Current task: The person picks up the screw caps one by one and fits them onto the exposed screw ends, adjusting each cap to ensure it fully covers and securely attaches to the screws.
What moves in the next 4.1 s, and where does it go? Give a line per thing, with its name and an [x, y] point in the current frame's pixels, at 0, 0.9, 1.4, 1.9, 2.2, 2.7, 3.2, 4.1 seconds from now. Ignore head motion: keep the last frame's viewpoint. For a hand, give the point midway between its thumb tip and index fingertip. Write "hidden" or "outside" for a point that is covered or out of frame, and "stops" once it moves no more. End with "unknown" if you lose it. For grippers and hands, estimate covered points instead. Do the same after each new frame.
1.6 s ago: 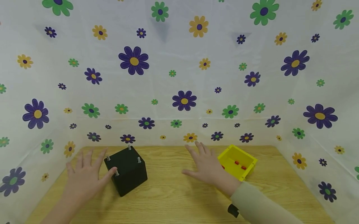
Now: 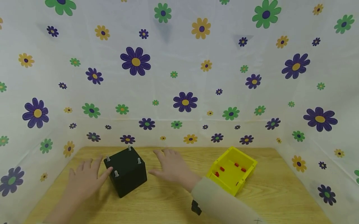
black box with four screws: [127, 171] [127, 171] [126, 171] [128, 173] [129, 174] [132, 175] [136, 175] [140, 177]
left hand: [106, 158] [108, 158] [108, 159] [110, 159] [111, 160] [115, 160] [119, 160] [127, 159]
right hand: [148, 157] [138, 163] [137, 163] [138, 164] [140, 166] [142, 170] [146, 173] [151, 178]

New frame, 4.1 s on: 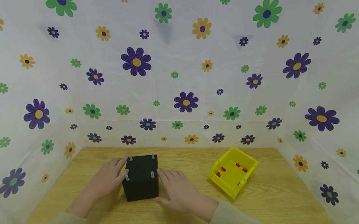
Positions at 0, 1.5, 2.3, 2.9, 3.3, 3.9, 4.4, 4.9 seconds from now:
black box with four screws: [141, 177] [153, 182] [158, 183] [158, 183] [155, 183] stops
right hand: [152, 179] [164, 169] [168, 170] [168, 170] [169, 172] [178, 174] [189, 173] [199, 173]

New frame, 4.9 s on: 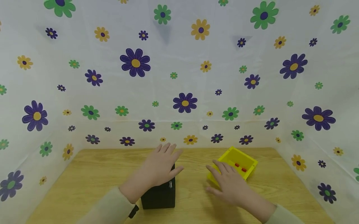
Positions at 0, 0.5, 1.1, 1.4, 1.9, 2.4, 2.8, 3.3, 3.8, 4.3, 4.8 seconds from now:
yellow plastic bin: [234, 168] [234, 168] [234, 168] [234, 168] [234, 168] [234, 168] [230, 171] [229, 171] [227, 173] [224, 173] [221, 175]
left hand: [177, 156] [192, 160] [201, 157] [209, 155] [213, 161] [215, 164] [214, 164] [212, 166] unknown
right hand: [199, 173] [211, 176] [220, 171] [224, 170] [231, 168] [235, 169] [235, 170] [234, 170] [232, 170] [229, 171] [226, 171]

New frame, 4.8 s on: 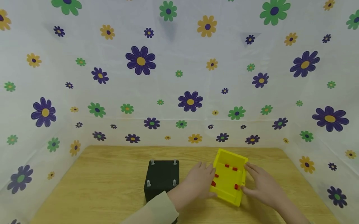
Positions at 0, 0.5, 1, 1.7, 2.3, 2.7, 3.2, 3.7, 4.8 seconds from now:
yellow plastic bin: [228, 177] [224, 179] [221, 181] [217, 184] [215, 185] stops
left hand: [208, 178] [205, 184] [202, 187] [199, 191] [197, 194] [198, 194] [198, 194] [197, 196] [185, 166]
right hand: [232, 172] [228, 173] [225, 174] [221, 174] [219, 175] unknown

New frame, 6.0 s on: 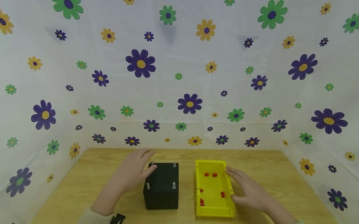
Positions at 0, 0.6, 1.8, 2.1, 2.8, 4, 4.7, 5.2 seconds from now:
left hand: [152, 156] [145, 161] [147, 164] stops
right hand: [219, 177] [219, 178] [218, 177] [218, 177] [218, 177] [213, 174] [203, 174] [198, 177]

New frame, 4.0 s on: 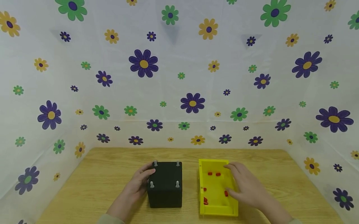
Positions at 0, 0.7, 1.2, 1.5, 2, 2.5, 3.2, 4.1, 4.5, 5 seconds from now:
right hand: [216, 173] [206, 173] [201, 176] [200, 177] [198, 177] [198, 178] [196, 176] [197, 176] [197, 173] [199, 172]

